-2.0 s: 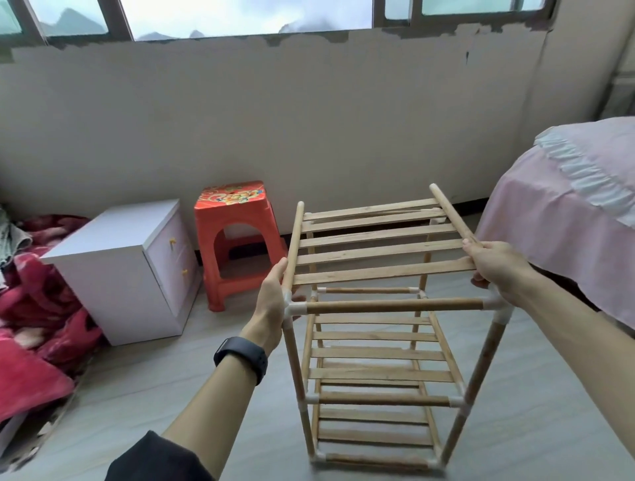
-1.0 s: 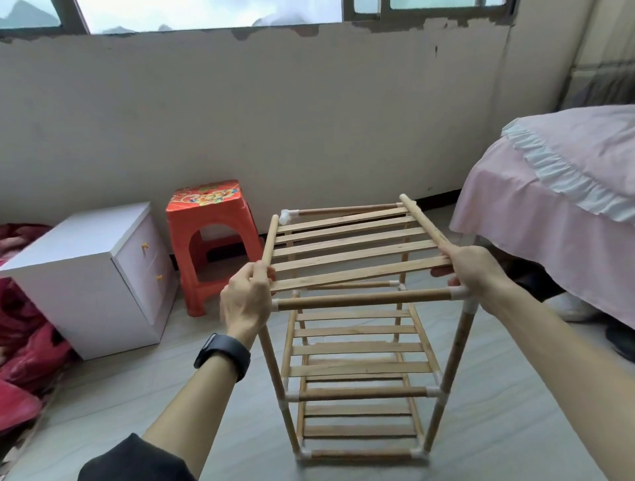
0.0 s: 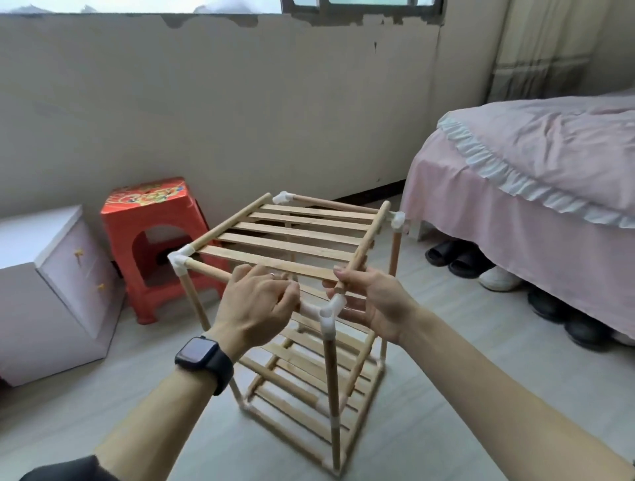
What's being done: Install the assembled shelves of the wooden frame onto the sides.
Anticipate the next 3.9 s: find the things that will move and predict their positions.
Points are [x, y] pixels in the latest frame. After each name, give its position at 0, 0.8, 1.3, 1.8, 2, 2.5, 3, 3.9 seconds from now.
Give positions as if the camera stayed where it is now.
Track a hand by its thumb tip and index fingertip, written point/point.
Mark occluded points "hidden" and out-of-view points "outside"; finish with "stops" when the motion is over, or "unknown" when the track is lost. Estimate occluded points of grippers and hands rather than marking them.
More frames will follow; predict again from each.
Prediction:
wooden rack frame: [303, 342] [301, 344] [289, 363] [291, 363] stops
slatted wooden shelf: [293, 238] [285, 241] [283, 251] [292, 251] stops
left hand: [297, 278]/[288, 313] [286, 301]/[278, 316] [229, 288]/[228, 323] [230, 296]/[228, 331] [232, 296]/[235, 318] [228, 326]/[220, 322] [227, 321]/[238, 330] [215, 314]/[215, 303]
right hand: [334, 270]/[331, 273] [313, 269]/[311, 268] [285, 275]/[275, 291] [289, 284]/[279, 296] [293, 284]/[283, 297] [288, 285]/[278, 298] [291, 290]/[280, 301] [271, 293]/[261, 307]

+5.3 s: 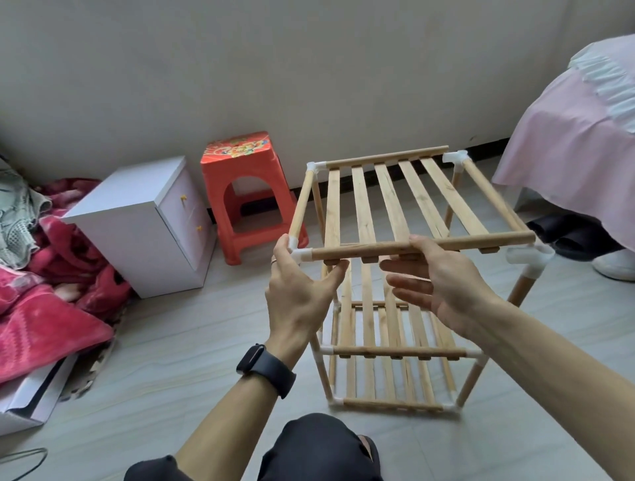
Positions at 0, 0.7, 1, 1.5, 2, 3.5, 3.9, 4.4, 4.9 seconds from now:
wooden rack frame: [392, 317] [389, 313] [380, 313] [386, 313] [402, 299] [416, 304] [410, 307] [401, 302] [393, 300]
left hand: [346, 260]/[285, 232] [317, 195]/[343, 230] [324, 211]/[343, 236] [325, 211]/[343, 229] [376, 206]/[363, 186] [511, 280]/[486, 273] [462, 272]/[446, 242] [457, 263]/[456, 252] [447, 256]/[447, 248]
right hand: [412, 234]/[391, 254] [353, 250]/[359, 251] [351, 255]/[355, 250] [346, 252]/[352, 246] [466, 215]/[470, 201] [539, 240]/[511, 274] [546, 232]/[496, 264] [502, 237]/[500, 261] [494, 233]/[484, 255]

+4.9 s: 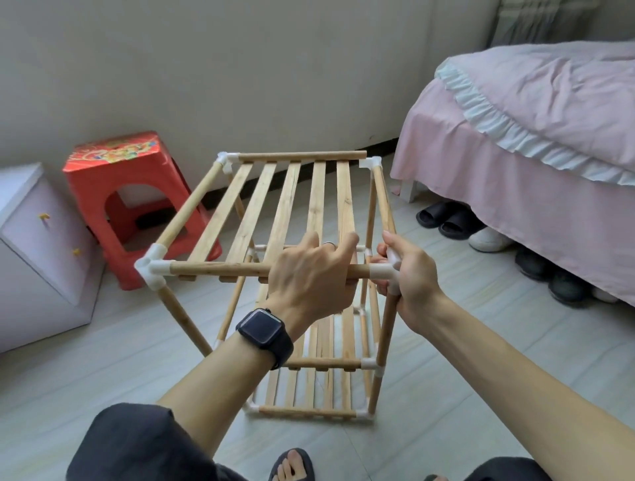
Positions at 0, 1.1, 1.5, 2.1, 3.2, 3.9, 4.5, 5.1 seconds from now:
wooden rack frame: [298, 312] [311, 312] [301, 306] [295, 306] [263, 299] [303, 278] [307, 278] [320, 282]
slatted wooden shelf: [283, 213] [304, 207] [297, 207] [275, 209] [255, 199] [292, 190] [294, 196] [309, 197]
left hand: [345, 259]/[345, 250] [201, 222]/[221, 233] [265, 200]/[250, 185] [333, 297]/[342, 261] [306, 273]/[309, 247] [256, 242]/[274, 254] [259, 252]/[254, 261] [232, 241]/[241, 255]
right hand: [384, 231]/[377, 255] [404, 219]/[390, 229] [378, 237]/[365, 251] [400, 234]/[400, 238] [341, 215]/[313, 253] [276, 220]/[263, 250] [285, 234]/[284, 252] [284, 234]/[281, 253]

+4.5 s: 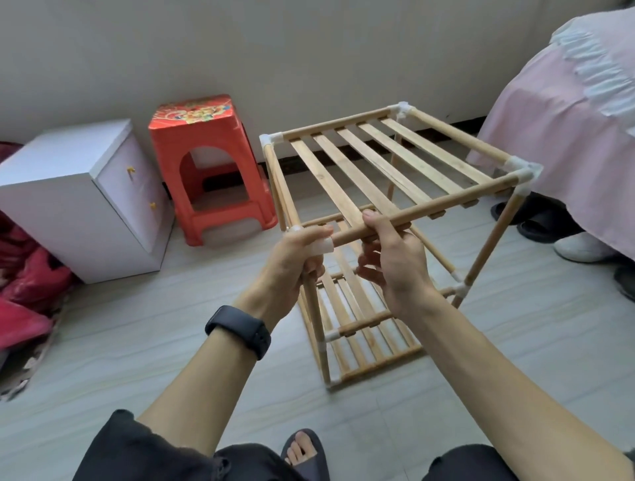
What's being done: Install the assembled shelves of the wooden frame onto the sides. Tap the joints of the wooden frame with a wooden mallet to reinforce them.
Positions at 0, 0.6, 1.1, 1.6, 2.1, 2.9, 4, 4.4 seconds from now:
wooden rack frame: [382, 263] [397, 269] [404, 265] [402, 271] [399, 268] [405, 264] [380, 274] [380, 277]
slatted wooden shelf: [382, 169] [401, 171] [416, 174] [411, 176] [414, 174] [411, 175] [385, 183] [386, 180]
left hand: [333, 227]/[327, 236] [305, 211]/[313, 227] [348, 251]/[331, 239] [345, 243]/[333, 236] [344, 223]/[342, 214] [332, 206]/[341, 208] [296, 205]/[302, 200] [295, 196]/[287, 193]
right hand: [365, 211]/[360, 231] [365, 210]/[358, 232] [377, 214]/[368, 235] [374, 217]/[366, 237] [392, 211]/[367, 238] [386, 221]/[374, 235] [508, 198]/[500, 218] [515, 195]/[505, 222]

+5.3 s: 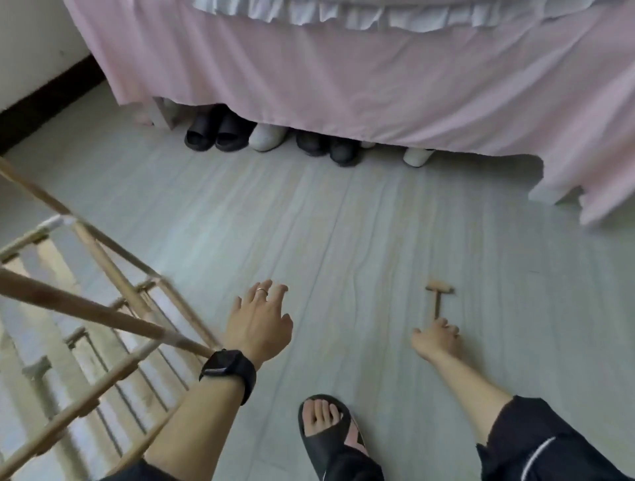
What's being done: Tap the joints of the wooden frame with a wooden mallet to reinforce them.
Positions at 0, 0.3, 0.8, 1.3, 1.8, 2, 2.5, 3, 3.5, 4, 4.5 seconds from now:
wooden rack frame: [84, 347] [84, 347] [84, 347] outside outside outside outside outside outside outside outside
wooden mallet (handle): [437, 304] [429, 314] [305, 269] outside outside outside outside outside outside outside outside
wooden mallet head: [439, 287] [430, 289] [290, 244] outside outside outside outside outside outside outside outside
left hand: [285, 309]/[283, 281] [289, 374]/[288, 349] [246, 331]/[249, 316] outside outside outside unknown
right hand: [416, 328]/[442, 327] [421, 350]/[435, 348] [316, 289]/[316, 310] outside outside outside/[29, 296] outside outside outside outside outside

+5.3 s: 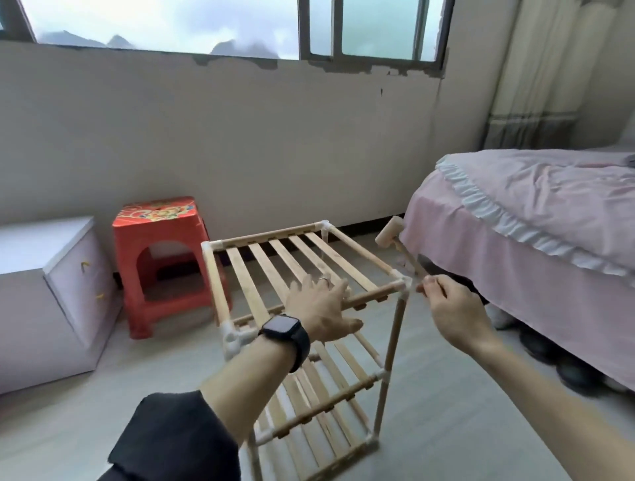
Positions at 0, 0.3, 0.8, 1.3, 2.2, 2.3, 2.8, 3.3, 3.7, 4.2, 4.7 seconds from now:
wooden rack frame: [308, 357] [309, 356] [309, 359] [293, 367] [301, 361] [297, 363] [289, 358] [288, 358] [280, 349] stops
slatted wooden shelf: [296, 273] [291, 275] [291, 275] [296, 288] [287, 288] [287, 285] [274, 279] [275, 279] [267, 276] [267, 276] hidden
wooden mallet (handle): [410, 258] [465, 261] [444, 270] [408, 272] [432, 261] [440, 263] [440, 303] [438, 303] [429, 319] [481, 425] [471, 443]
wooden mallet head: [390, 232] [437, 231] [416, 239] [381, 252] [411, 241] [421, 238] [414, 274] [451, 419] stops
left hand: [361, 321]/[345, 287] [340, 298]/[349, 275] [333, 301]/[350, 273] [291, 353]/[321, 325] [317, 331]/[334, 290] [305, 327]/[330, 289] [279, 322]/[303, 287] [282, 323]/[303, 289] [281, 319]/[300, 300] [459, 427]/[469, 420] [450, 433]/[443, 415]
right hand: [428, 277]/[418, 295] [490, 289]/[480, 302] [464, 295]/[463, 314] [430, 289]/[424, 293] [461, 274]/[451, 289] [467, 279]/[451, 292] [459, 319]/[443, 330] [455, 318]/[438, 330] [446, 333]/[432, 343] [494, 446]/[489, 454] [482, 464]/[476, 468]

